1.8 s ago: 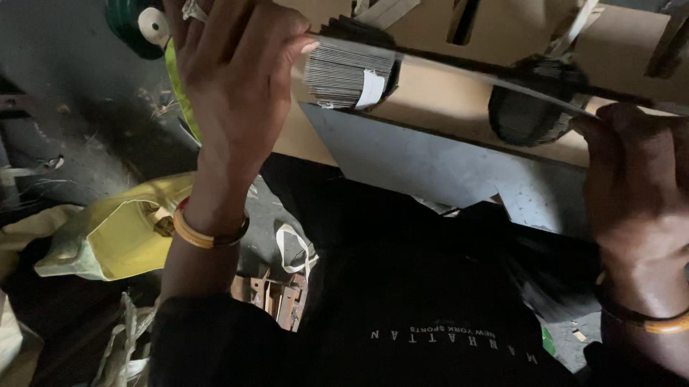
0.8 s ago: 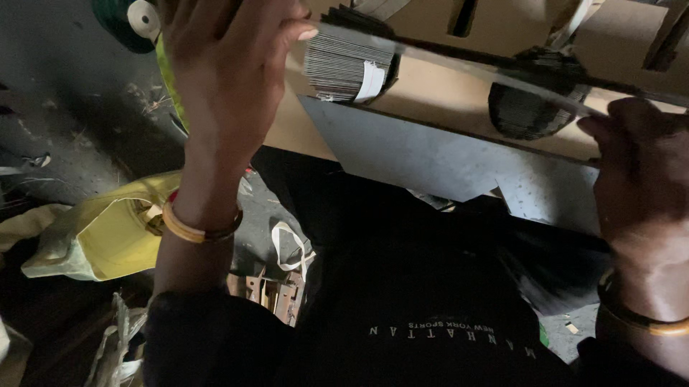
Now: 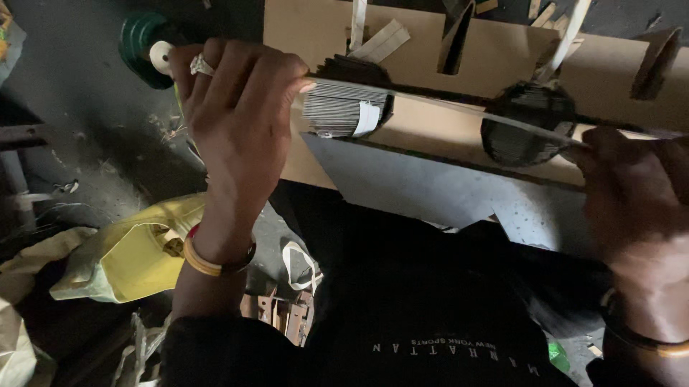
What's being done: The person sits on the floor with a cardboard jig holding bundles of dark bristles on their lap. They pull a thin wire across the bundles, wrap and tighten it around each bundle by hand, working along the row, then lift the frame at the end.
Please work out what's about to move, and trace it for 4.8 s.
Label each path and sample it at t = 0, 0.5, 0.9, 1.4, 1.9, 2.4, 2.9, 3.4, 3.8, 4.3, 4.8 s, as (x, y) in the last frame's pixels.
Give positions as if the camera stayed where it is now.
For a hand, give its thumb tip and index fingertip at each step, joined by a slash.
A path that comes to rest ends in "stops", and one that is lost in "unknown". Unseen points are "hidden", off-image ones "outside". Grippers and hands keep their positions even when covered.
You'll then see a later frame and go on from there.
notched grey steel lamination strip: (479, 112) (476, 133) (472, 134) (483, 121) (506, 116) (514, 125) (518, 125) (525, 118) hidden hidden hidden
notched grey steel lamination strip: (497, 197) (497, 197) (497, 197) (497, 197) (497, 197) (497, 197) (497, 197) (497, 197) (497, 197) (497, 197) (492, 211)
left hand: (307, 76)/(293, 76) (299, 83)/(282, 81) (292, 79)/(272, 77) (252, 86)/(248, 66) (282, 96)/(281, 106) (323, 108)/(329, 95) (350, 98)/(354, 97) (359, 94)/(360, 94) (401, 139)/(390, 125) (461, 241)/(472, 179) (469, 247)/(482, 177)
right hand: (585, 159)/(601, 148) (566, 175)/(581, 163) (556, 168)/(572, 155) (613, 146)/(637, 136) (631, 156)/(659, 147) (660, 162)/(658, 155) (678, 171)/(670, 168) (675, 166)/(669, 159) (615, 181)/(637, 172) (498, 245)/(539, 203) (507, 248)/(543, 201)

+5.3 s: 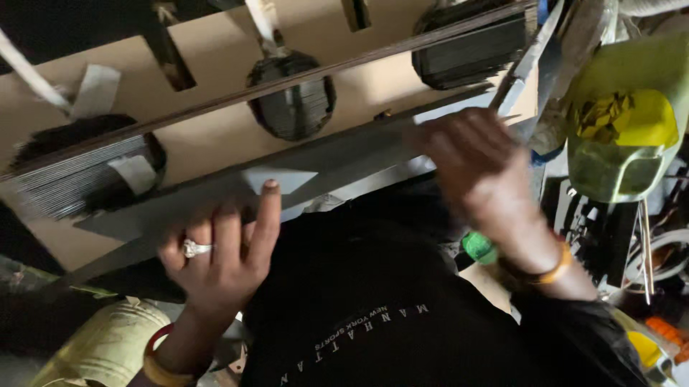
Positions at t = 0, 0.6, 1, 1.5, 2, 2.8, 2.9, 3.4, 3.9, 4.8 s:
notched grey steel lamination strip: (318, 163) (350, 67) (359, 69) (354, 59) (368, 82) (350, 58) (346, 58) (321, 67) (313, 70) (306, 65)
left hand: (254, 199)/(268, 174) (266, 95)/(333, 50) (292, 95)/(354, 55) (323, 92)/(357, 46) (347, 90)/(398, 46) (299, 64)/(307, 43) (295, 66)/(304, 41) (231, 85)/(214, 82) (180, 99)/(186, 100) (150, 117)/(161, 131)
right hand: (435, 135)/(420, 133) (589, 11)/(566, 3) (596, 11)/outside (601, 16)/outside (606, 15)/outside (585, 3)/outside (578, 8)/outside (524, 25)/(520, 10) (492, 3)/(486, 23) (487, 24)/(481, 26)

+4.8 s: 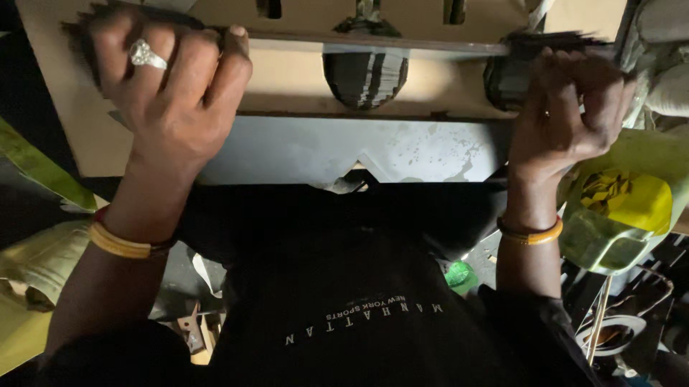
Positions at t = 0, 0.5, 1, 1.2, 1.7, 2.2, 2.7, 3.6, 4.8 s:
notched grey steel lamination strip: (358, 145) (358, 145) (358, 145) (344, 159) (303, 135) (222, 39) (229, 32) (287, 37) (314, 49)
left hand: (209, 39)/(213, 57) (309, 196)/(302, 119) (310, 198)/(300, 128) (317, 197)/(308, 122) (185, 129)/(192, 114) outside outside (261, 55)/(247, 23) (175, 42)/(172, 42)
right hand: (547, 67)/(542, 66) (369, 194)/(375, 142) (346, 192)/(376, 135) (362, 182)/(387, 128) (394, 153)/(403, 140) (384, 95)/(387, 82) (371, 72)/(380, 58) (390, 62)/(400, 40) (437, 73)/(437, 66)

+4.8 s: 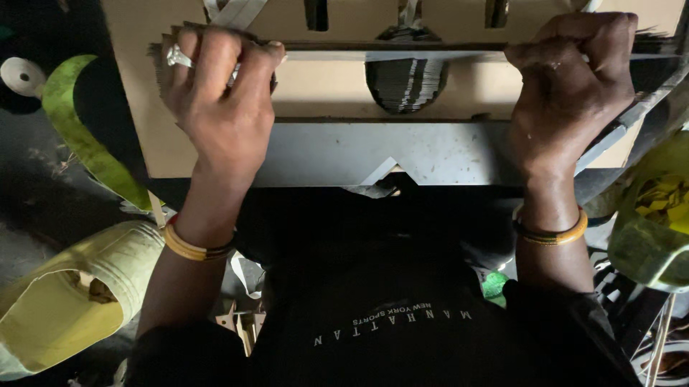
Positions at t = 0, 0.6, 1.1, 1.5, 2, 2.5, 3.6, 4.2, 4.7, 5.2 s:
notched grey steel lamination strip: (395, 145) (395, 145) (395, 145) (399, 150) (420, 133) (454, 69) (436, 58) (419, 55) stops
left hand: (273, 54)/(273, 53) (265, 55)/(273, 58) (380, 188)/(363, 120) (375, 180)/(370, 132) (385, 126)/(391, 120) (469, 52)/(489, 35) (413, 40)/(419, 29) (330, 43)/(327, 49) (304, 53)/(307, 50) (313, 61)/(317, 59)
right hand: (516, 74)/(521, 67) (512, 70)/(511, 61) (412, 186)/(432, 129) (415, 173)/(454, 141) (654, 122)/(642, 111) outside (678, 85)/outside (632, 68)/(622, 66) (618, 58)/(612, 56) (619, 72)/(610, 71)

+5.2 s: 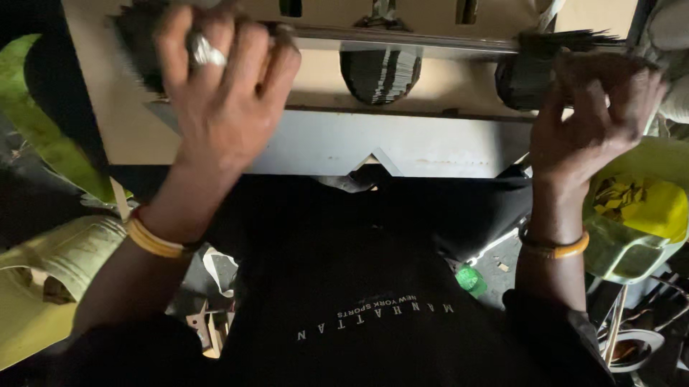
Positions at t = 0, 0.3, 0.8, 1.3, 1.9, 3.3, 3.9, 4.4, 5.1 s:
notched grey steel lamination strip: (374, 139) (374, 139) (378, 135) (332, 103) (313, 34) (372, 51) (359, 47) (348, 38) (320, 35)
left hand: (275, 45)/(279, 43) (354, 180)/(341, 103) (358, 167)/(338, 105) (172, 78)/(168, 65) (84, 18)/outside (87, 19)/(71, 19) (110, 21)/(109, 26) (111, 25)/(118, 36) (109, 30)/(112, 36)
right hand: (565, 69)/(557, 67) (401, 172)/(414, 114) (390, 160)/(416, 113) (428, 124)/(441, 120) (414, 79)/(418, 67) (449, 92)/(438, 82) (427, 82)/(424, 70) (424, 69)/(420, 58) (398, 56)/(403, 41)

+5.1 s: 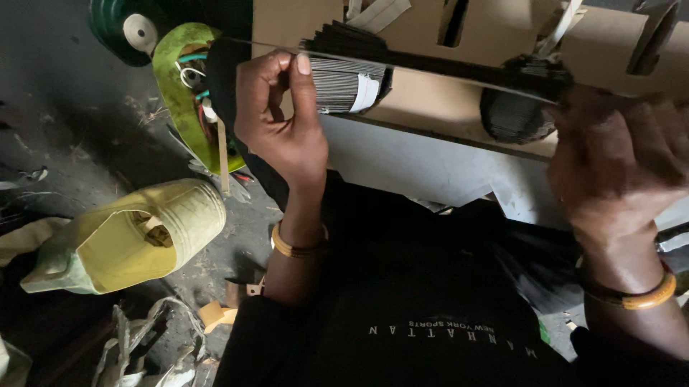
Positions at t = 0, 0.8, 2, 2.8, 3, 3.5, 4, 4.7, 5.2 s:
notched grey steel lamination strip: (484, 85) (501, 92) (526, 96) (543, 100) hidden hidden hidden hidden hidden
notched grey steel lamination strip: (496, 174) (496, 174) (496, 174) (496, 174) (496, 174) (490, 185) (512, 185) (596, 116) (601, 118)
left hand: (299, 62)/(298, 66) (287, 68)/(273, 60) (355, 71)/(343, 73) (364, 77)/(348, 78) (435, 167)/(449, 131) (465, 215)/(476, 151) (443, 183)/(468, 180) (574, 114)/(633, 111) (572, 115)/(636, 104)
right hand: (564, 118)/(576, 104) (618, 134)/(636, 120) (639, 129)/(648, 121) (649, 127)/(645, 126) (570, 170)/(603, 150) (499, 220)/(547, 173) (632, 208)/(632, 205) outside outside

